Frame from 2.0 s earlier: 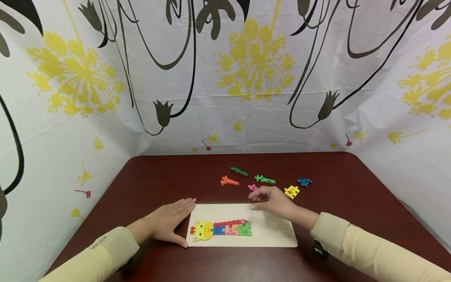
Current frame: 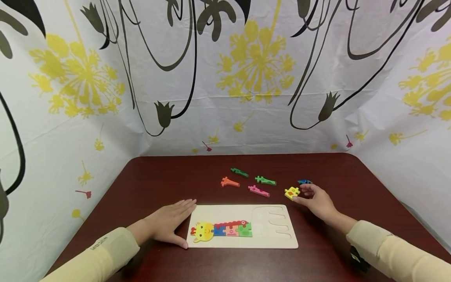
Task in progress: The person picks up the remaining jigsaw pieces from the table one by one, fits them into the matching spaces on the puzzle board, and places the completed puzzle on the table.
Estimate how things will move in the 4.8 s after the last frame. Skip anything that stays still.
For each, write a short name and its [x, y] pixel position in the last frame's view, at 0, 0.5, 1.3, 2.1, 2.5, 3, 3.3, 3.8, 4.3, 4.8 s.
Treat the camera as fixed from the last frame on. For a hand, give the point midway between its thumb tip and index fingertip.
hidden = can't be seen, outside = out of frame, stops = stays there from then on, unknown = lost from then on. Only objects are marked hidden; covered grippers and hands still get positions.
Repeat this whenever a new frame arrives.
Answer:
yellow square jigsaw piece: [292, 193] [292, 193] [292, 193] [292, 193] [292, 193] [294, 192] [294, 190] [288, 187] [284, 188] [278, 195]
right hand: [300, 193] [300, 196] [300, 197] [299, 197] [300, 196] [301, 194] [300, 193] [296, 189] [292, 190] [285, 198]

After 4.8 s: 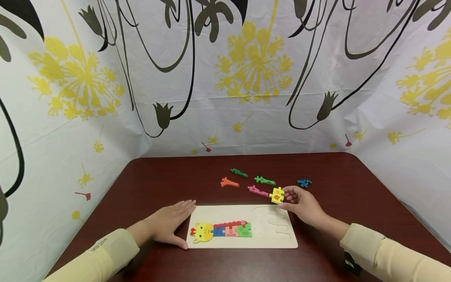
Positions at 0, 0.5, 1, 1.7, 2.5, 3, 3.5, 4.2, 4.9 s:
yellow square jigsaw piece: [277, 195] [271, 203] [267, 209] [260, 219] [258, 225] [257, 227] stops
right hand: [285, 197] [279, 206] [274, 212] [267, 221] [264, 228] [264, 229] stops

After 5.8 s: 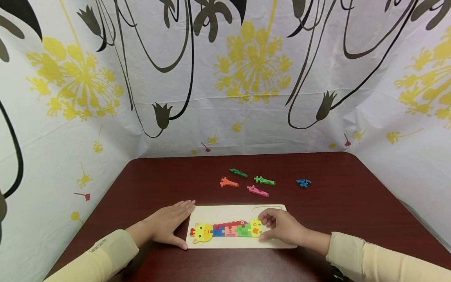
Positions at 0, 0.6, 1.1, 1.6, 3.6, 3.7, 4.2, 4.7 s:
right hand: [263, 229] [267, 216] [273, 204] [285, 190] [309, 180] [309, 181] [308, 184] [307, 184]

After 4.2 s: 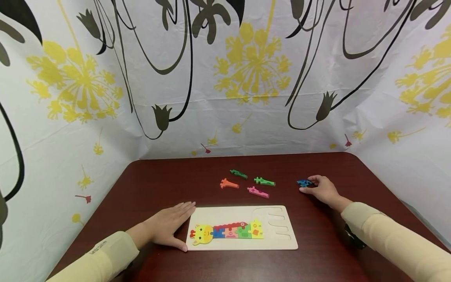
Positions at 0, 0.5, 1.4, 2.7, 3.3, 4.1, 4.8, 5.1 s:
blue curved jigsaw piece: [304, 183] [304, 183] [305, 183] [295, 180] [285, 185] [272, 196] [262, 204] [260, 206]
right hand: [309, 184] [308, 185] [309, 185] [299, 180] [291, 184] [277, 196] [267, 203] [264, 205]

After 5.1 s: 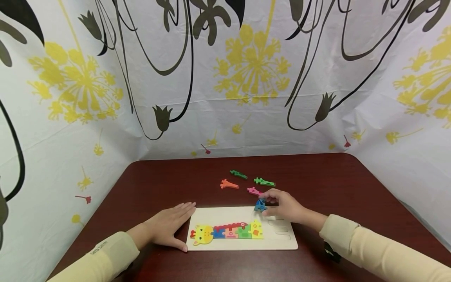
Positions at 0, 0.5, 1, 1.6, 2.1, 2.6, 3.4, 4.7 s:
blue curved jigsaw piece: [260, 206] [258, 210] [257, 213] stops
right hand: [265, 206] [261, 210] [260, 213] stops

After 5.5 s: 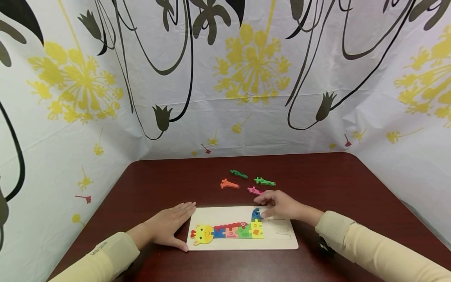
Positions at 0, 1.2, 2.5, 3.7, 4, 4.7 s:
right hand: [262, 208] [271, 193] [268, 196] [267, 196] [267, 196] [269, 192]

